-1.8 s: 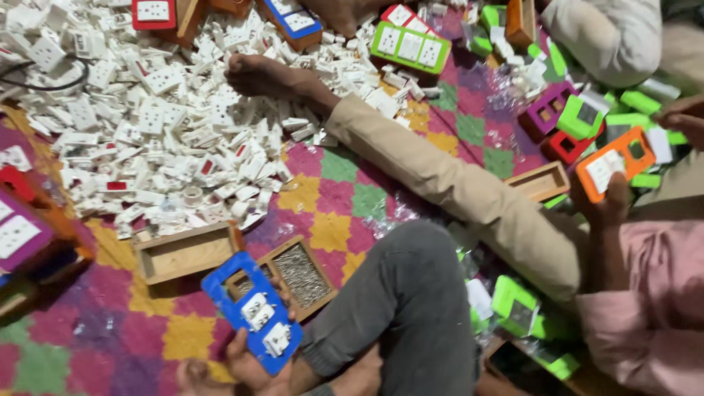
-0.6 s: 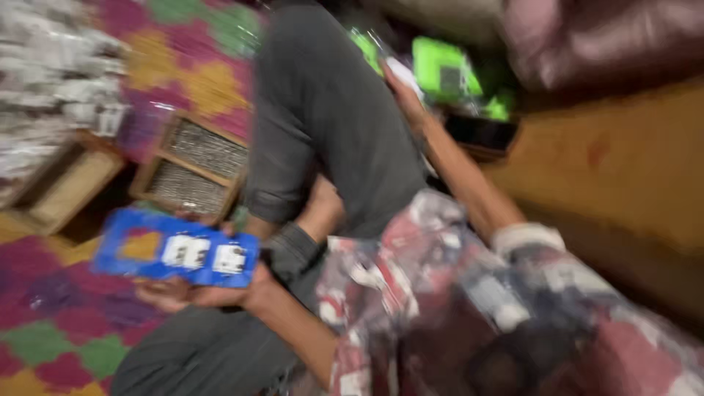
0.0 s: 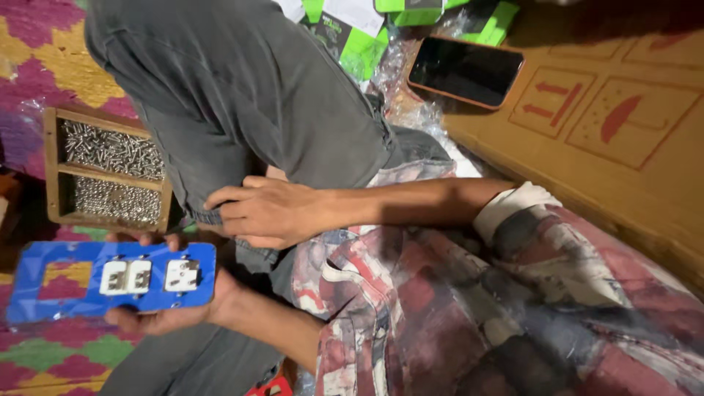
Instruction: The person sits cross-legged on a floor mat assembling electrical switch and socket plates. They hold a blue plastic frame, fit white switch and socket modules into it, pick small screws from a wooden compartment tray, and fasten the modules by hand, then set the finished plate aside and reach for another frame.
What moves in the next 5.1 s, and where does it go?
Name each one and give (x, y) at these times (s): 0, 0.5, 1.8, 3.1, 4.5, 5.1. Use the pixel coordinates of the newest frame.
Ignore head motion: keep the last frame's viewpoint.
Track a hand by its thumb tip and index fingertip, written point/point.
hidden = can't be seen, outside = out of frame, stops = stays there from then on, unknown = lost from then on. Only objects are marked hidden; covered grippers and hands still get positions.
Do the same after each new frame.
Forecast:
blue plastic switch plate with white modules: (113, 279) (128, 297) (134, 256) (135, 260) (135, 254) (125, 240)
left hand: (105, 318)/(106, 247) (128, 330)/(84, 312) (128, 278)/(110, 233) (128, 282)/(107, 237) (132, 285)/(112, 231) (131, 250)/(125, 213)
right hand: (254, 239)/(233, 231) (220, 231)/(213, 224) unknown

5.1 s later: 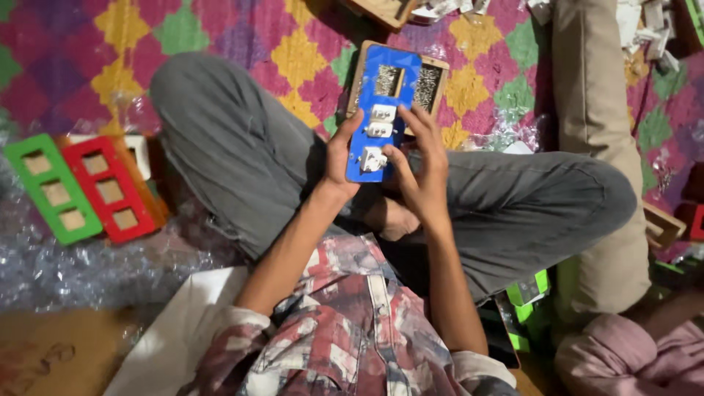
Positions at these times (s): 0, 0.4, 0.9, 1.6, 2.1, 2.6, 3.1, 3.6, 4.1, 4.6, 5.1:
blue plastic switch plate with white modules: (381, 114) (361, 119) (375, 109) (362, 136) (368, 136) (369, 135) (373, 134) (375, 134) (371, 132) (365, 133) (362, 133)
left hand: (356, 110)/(385, 110) (342, 118)/(372, 113) (367, 124)/(349, 101) (373, 127)/(371, 116) (376, 128)/(379, 121) (377, 126)/(380, 117) (380, 124)/(382, 116) (384, 127)/(385, 118) (379, 126)/(378, 116) (375, 130)/(373, 119) (368, 129)/(365, 121)
right hand: (388, 151)/(404, 114) (376, 147)/(389, 127) (386, 151)/(398, 127) (415, 116)/(418, 100) (419, 112)/(424, 110) (420, 110)/(418, 107) (417, 120)/(416, 112) (397, 139)/(396, 130) (394, 137)/(393, 129) (388, 136)/(387, 131) (383, 136)/(382, 131)

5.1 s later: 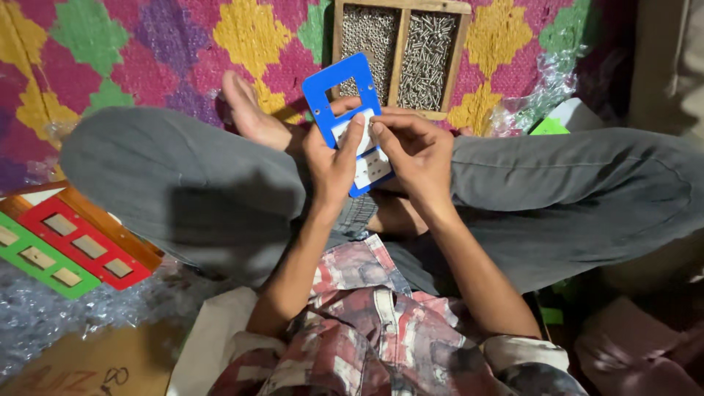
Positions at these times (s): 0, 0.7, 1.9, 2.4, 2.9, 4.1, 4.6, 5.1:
blue plastic switch plate with white modules: (352, 125) (347, 128) (350, 126) (349, 128) (348, 129) (357, 139) (363, 145) (361, 136)
left hand: (359, 118)/(354, 104) (357, 122)/(350, 107) (357, 121)/(352, 106) (357, 121)/(352, 106) (355, 121)/(353, 107) (366, 123)/(370, 110) (372, 127)/(373, 121) (371, 122)/(374, 109)
right hand: (378, 130)/(377, 121) (378, 130)/(378, 122) (375, 130)/(377, 122) (375, 131)/(376, 125) (377, 131)/(378, 124) (381, 132)/(381, 128) (384, 144)/(380, 138) (382, 128)/(387, 127)

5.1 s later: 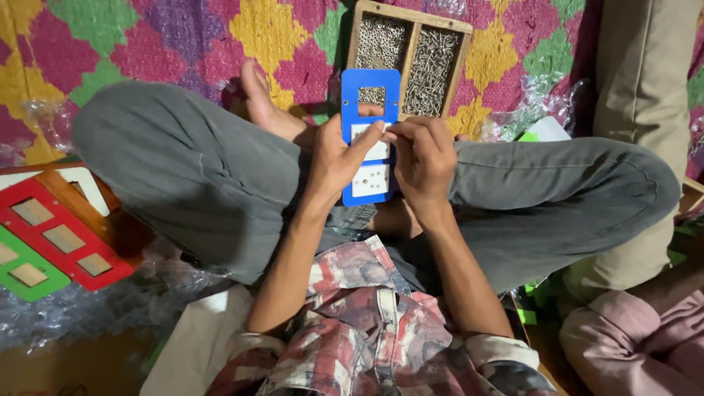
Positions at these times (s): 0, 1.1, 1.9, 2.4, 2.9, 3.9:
blue plastic switch plate with white modules: (370, 137) (372, 141) (364, 137) (360, 135) (361, 134) (352, 125)
left hand: (380, 125)/(381, 113) (381, 129)/(384, 118) (376, 123)/(377, 111) (371, 122)/(372, 110) (373, 121)/(373, 108) (362, 112)/(361, 96)
right hand: (390, 131)/(397, 129) (397, 135)/(397, 132) (448, 80)/(444, 49) (441, 80)/(439, 67) (428, 60)/(433, 54) (419, 57)/(437, 49)

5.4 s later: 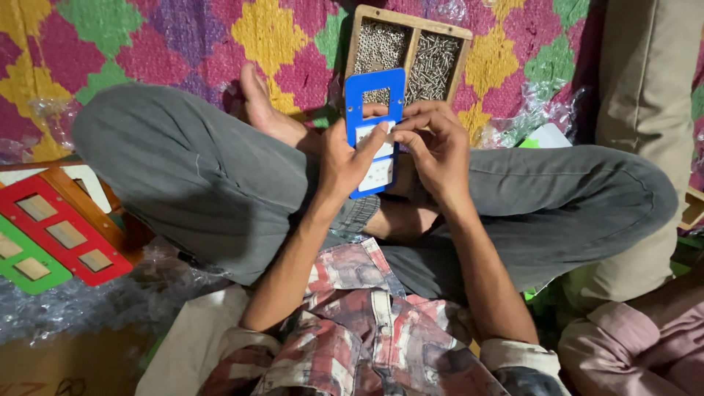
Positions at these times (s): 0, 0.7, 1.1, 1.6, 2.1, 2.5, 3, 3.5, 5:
blue plastic switch plate with white modules: (373, 133) (368, 131) (366, 131) (364, 127) (363, 130) (347, 112) (413, 136) (376, 66) (329, 72)
left hand: (385, 126)/(384, 111) (380, 124)/(376, 110) (378, 122)/(373, 108) (375, 117)/(373, 105) (373, 120)/(370, 106) (347, 103)/(339, 80) (417, 178)/(416, 115) (354, 141)/(361, 80) (290, 89)/(347, 68)
right hand: (396, 133)/(397, 128) (387, 130)/(392, 127) (384, 129)/(389, 127) (387, 126)/(394, 119) (387, 128)/(403, 125) (379, 150)/(375, 132) (465, 129)/(448, 126) (477, 59)/(442, 60) (388, 89)/(391, 84)

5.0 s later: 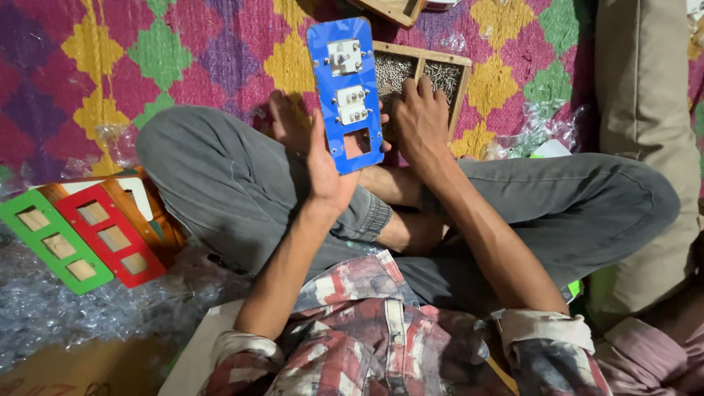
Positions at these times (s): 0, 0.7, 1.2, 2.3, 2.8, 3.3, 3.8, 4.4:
blue plastic switch plate with white modules: (347, 96) (386, 112) (415, 131) (393, 130) (386, 130) stops
left hand: (313, 111)/(362, 92) (354, 120)/(397, 112) (379, 141)/(419, 134) (364, 135)/(402, 125) (358, 137)/(395, 123) (356, 137)/(392, 124) (356, 141)/(390, 123) (354, 140)/(387, 126)
right hand: (400, 113)/(402, 109) (431, 143)/(440, 138) (433, 157)/(437, 149) (417, 164)/(427, 143) (411, 163)/(417, 145) (409, 162)/(417, 152) (419, 158)/(424, 142) (409, 161)/(432, 146)

